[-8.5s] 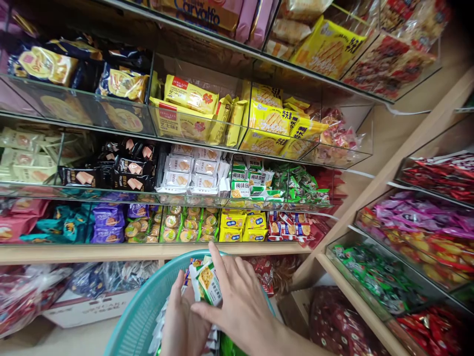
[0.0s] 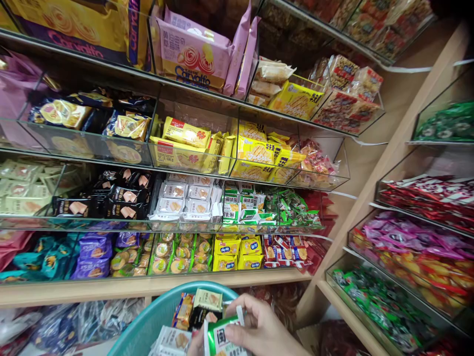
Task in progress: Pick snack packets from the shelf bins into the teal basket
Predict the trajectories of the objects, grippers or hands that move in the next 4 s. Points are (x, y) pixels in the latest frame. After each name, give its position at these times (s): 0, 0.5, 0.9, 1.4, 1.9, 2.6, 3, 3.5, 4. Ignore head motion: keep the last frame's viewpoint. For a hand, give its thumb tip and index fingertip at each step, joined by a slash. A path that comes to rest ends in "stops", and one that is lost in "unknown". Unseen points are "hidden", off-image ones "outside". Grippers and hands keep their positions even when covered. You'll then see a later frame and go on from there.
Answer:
stack of green-and-white snack packets: (224, 338) (218, 340) (207, 346) outside outside outside outside outside outside
left hand: (194, 299)/(217, 291) (209, 318)/(222, 310) (201, 324)/(210, 307) (167, 328)/(187, 311) outside outside outside outside outside
right hand: (227, 333)/(228, 317) (222, 329)/(223, 299) outside/(194, 295) outside/(162, 307) outside outside outside outside outside

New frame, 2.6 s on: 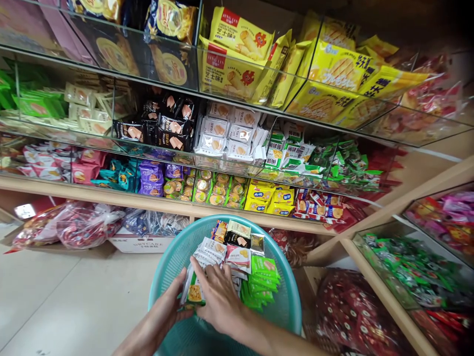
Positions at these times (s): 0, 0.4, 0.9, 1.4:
left hand: (187, 270)/(197, 268) (185, 274)/(194, 267) (185, 269)/(193, 264) (199, 275)/(198, 262)
right hand: (198, 308)/(193, 257) (200, 306)/(198, 256) (197, 300)/(194, 254) (219, 308)/(218, 272)

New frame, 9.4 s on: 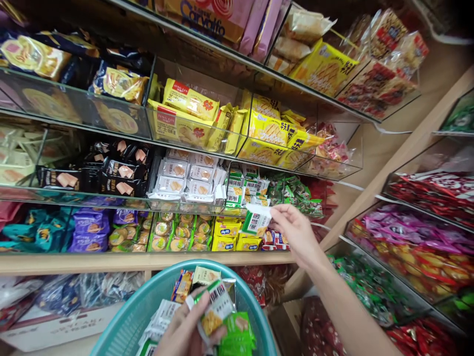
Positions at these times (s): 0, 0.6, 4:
stack of green-and-white snack packets: (212, 309) (187, 287) (206, 307)
green-and-white snack packet: (256, 220) (209, 287) hidden
left hand: (212, 289)/(211, 282) (175, 278)/(197, 266) (215, 302)/(201, 287)
right hand: (271, 209)/(272, 211) (236, 276)/(233, 277) (273, 204)/(275, 199)

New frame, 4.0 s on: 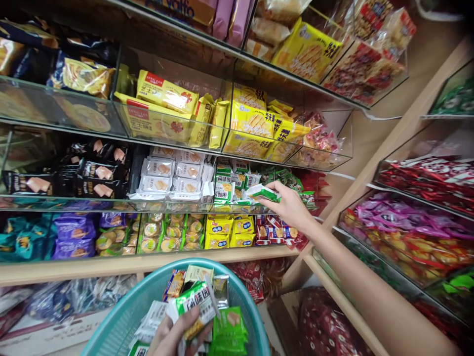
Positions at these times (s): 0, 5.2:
right hand: (260, 200)/(263, 194) (234, 163)/(241, 160)

